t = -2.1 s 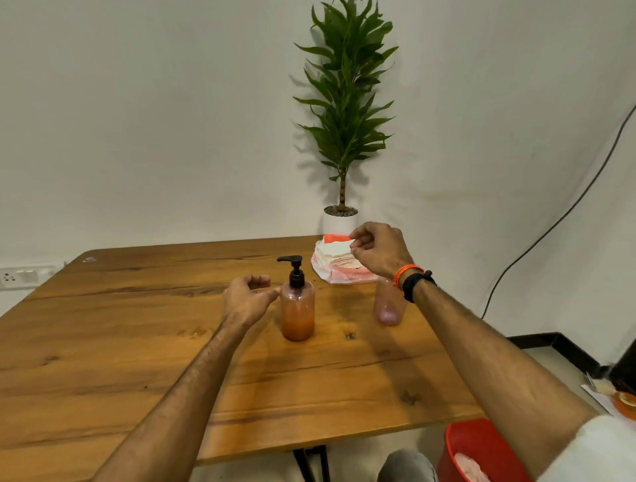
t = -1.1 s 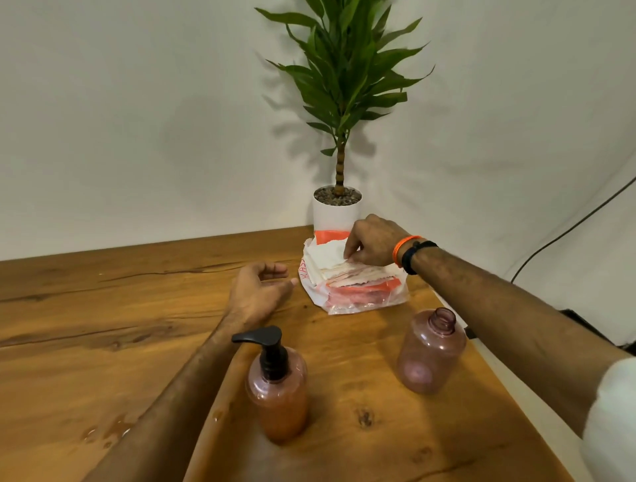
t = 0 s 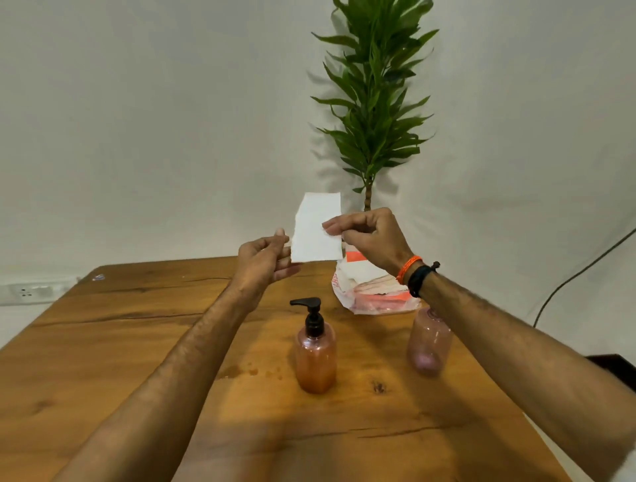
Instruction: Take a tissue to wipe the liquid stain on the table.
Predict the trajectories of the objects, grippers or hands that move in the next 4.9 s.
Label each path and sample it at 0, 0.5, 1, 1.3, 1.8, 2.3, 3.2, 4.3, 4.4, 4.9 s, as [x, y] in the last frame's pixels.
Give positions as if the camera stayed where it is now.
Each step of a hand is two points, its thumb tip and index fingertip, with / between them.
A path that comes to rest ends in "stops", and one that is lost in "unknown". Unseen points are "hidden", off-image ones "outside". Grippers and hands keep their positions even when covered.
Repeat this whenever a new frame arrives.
white paper tissue: [317, 228] [226, 272] [180, 327] [189, 344] [244, 369] [261, 368] [282, 361] [175, 358] [173, 368] [171, 366]
pump bottle with orange liquid: [316, 354] [316, 354] [316, 354] [316, 354] [316, 354] [317, 353] [350, 329] stops
left hand: [282, 231]/[289, 240] [203, 274]/[179, 254] [160, 345]/[141, 330] [175, 353]/[162, 345] [229, 380]/[221, 371] [248, 375]/[239, 367] [269, 368]/[260, 359] [141, 410]/[131, 387] stops
right hand: [344, 233]/[331, 229] [236, 265]/[251, 227] [188, 330]/[200, 313] [193, 345]/[203, 330] [278, 370]/[291, 357] [296, 363]/[332, 330] [308, 343]/[321, 337] [198, 339]/[185, 341] [198, 352]/[183, 349] [204, 366]/[172, 363]

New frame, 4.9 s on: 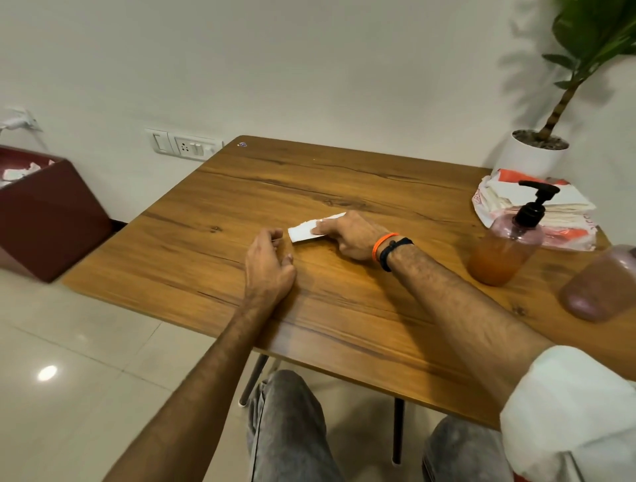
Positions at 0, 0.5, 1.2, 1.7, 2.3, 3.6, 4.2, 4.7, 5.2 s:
white paper tissue: [312, 229] [331, 243] [372, 238] [381, 240] [341, 268] [351, 245] [351, 261] [351, 247] [316, 256]
left hand: [289, 254]/[280, 231] [293, 254]/[289, 234] [303, 257]/[307, 243] [308, 259]/[311, 244] [295, 241]/[302, 234] [328, 247]/[327, 235] [336, 247]/[320, 227] [292, 254]/[286, 238] [288, 254]/[285, 241]
right hand: [339, 237]/[312, 227] [373, 251]/[330, 240] [391, 247]/[366, 233] [415, 253]/[389, 234] [362, 286]/[344, 273] [362, 251]/[357, 236] [347, 267]/[350, 244] [372, 248]/[351, 231] [319, 273]/[306, 252]

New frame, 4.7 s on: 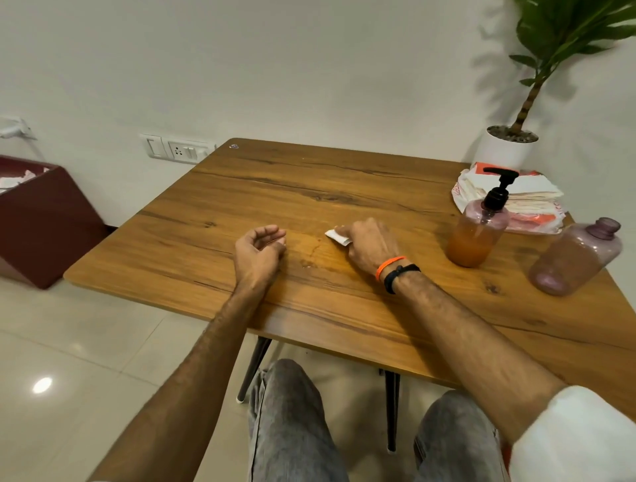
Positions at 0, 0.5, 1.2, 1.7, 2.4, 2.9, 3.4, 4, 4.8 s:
white paper tissue: [338, 237] [305, 245] [331, 257] [327, 273] [366, 233] [328, 276] [345, 256] [333, 243] [333, 259]
left hand: [282, 244]/[276, 229] [278, 245]/[275, 232] [277, 243]/[275, 233] [278, 243]/[277, 233] [279, 244]/[279, 233] [280, 243]/[281, 232] [280, 243]/[280, 234] [331, 253]/[317, 238] [328, 260]/[313, 241]
right hand: [357, 236]/[338, 222] [308, 261]/[296, 242] [343, 254]/[331, 236] [336, 287]/[314, 271] [385, 234]/[370, 227] [339, 292]/[317, 274] [355, 258]/[344, 241] [344, 247]/[339, 234] [338, 258]/[339, 255]

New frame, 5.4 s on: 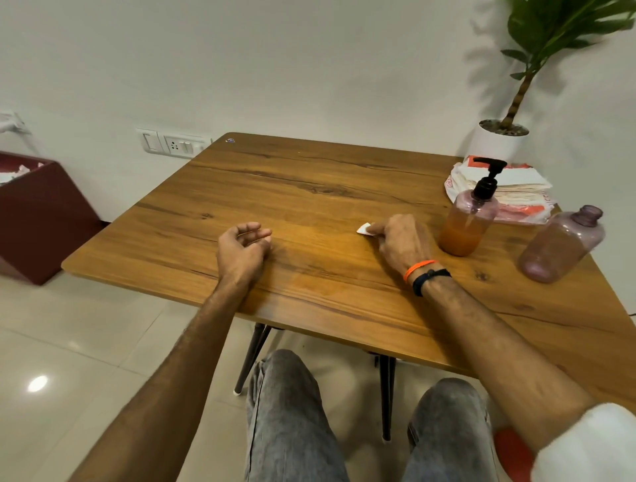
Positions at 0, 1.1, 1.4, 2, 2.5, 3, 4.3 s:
white paper tissue: [366, 230] [333, 257] [313, 272] [287, 322] [287, 300] [349, 254] [317, 249]
left hand: [270, 240]/[258, 226] [264, 253]/[276, 242] [267, 255]/[275, 242] stops
right hand: [382, 235]/[368, 225] [351, 274]/[331, 259] [330, 273]/[310, 260] [315, 315]/[289, 315] [319, 303]/[287, 302] [372, 268]/[348, 255] [331, 261]/[313, 250]

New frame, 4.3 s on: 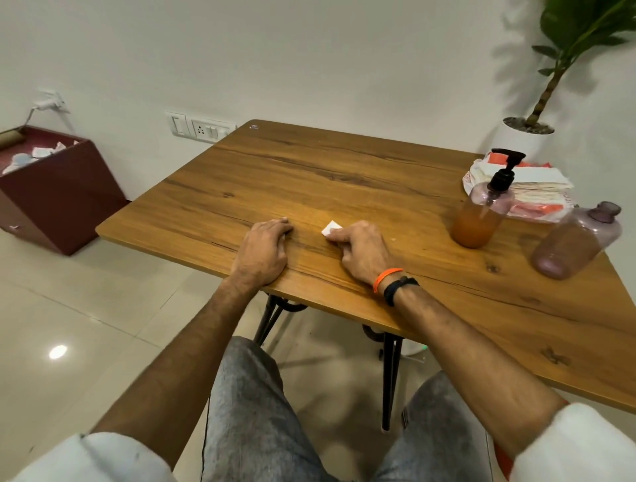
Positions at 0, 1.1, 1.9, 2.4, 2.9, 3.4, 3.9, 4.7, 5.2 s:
white paper tissue: [332, 231] [319, 263] [358, 255] [347, 275] [353, 229] [378, 213] [365, 226] [343, 208] [314, 243]
left hand: [285, 236]/[291, 224] [285, 234]/[291, 224] [285, 236]/[292, 225] [287, 235]/[293, 224] [351, 229]/[346, 219] [334, 228]/[339, 210] [292, 223]/[290, 213] stops
right hand: [344, 242]/[327, 232] [344, 266]/[323, 257] [380, 270]/[356, 255] [361, 277]/[347, 265] [365, 227]/[370, 224] [379, 208]/[382, 202] [379, 231]/[364, 222] [366, 214]/[344, 202] [337, 252]/[309, 235]

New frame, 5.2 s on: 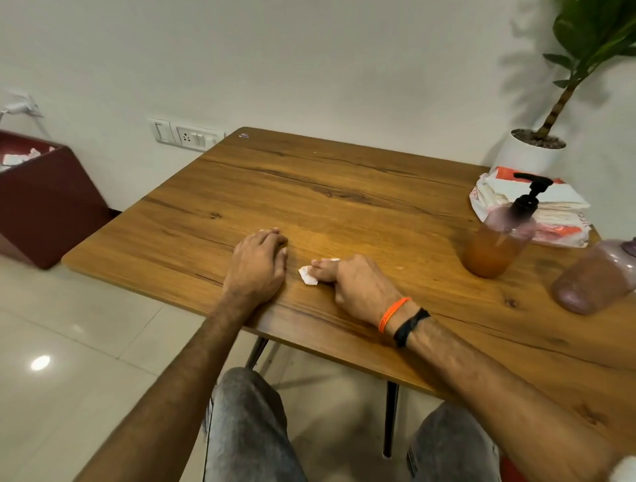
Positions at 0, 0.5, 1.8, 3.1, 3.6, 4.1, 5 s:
white paper tissue: [312, 273] [300, 252] [336, 221] [283, 303] [281, 320] [356, 364] [363, 374]
left hand: [284, 249]/[284, 236] [284, 251]/[284, 238] [282, 250]/[284, 237] [257, 260]/[268, 247] [269, 267]/[277, 255] [279, 272]/[283, 259] [286, 273]/[291, 261]
right hand: [338, 284]/[305, 264] [326, 263]/[296, 245] [360, 229]/[337, 213] [312, 304]/[281, 301] [311, 309]/[282, 311] [381, 363]/[355, 367] [394, 370]/[366, 365]

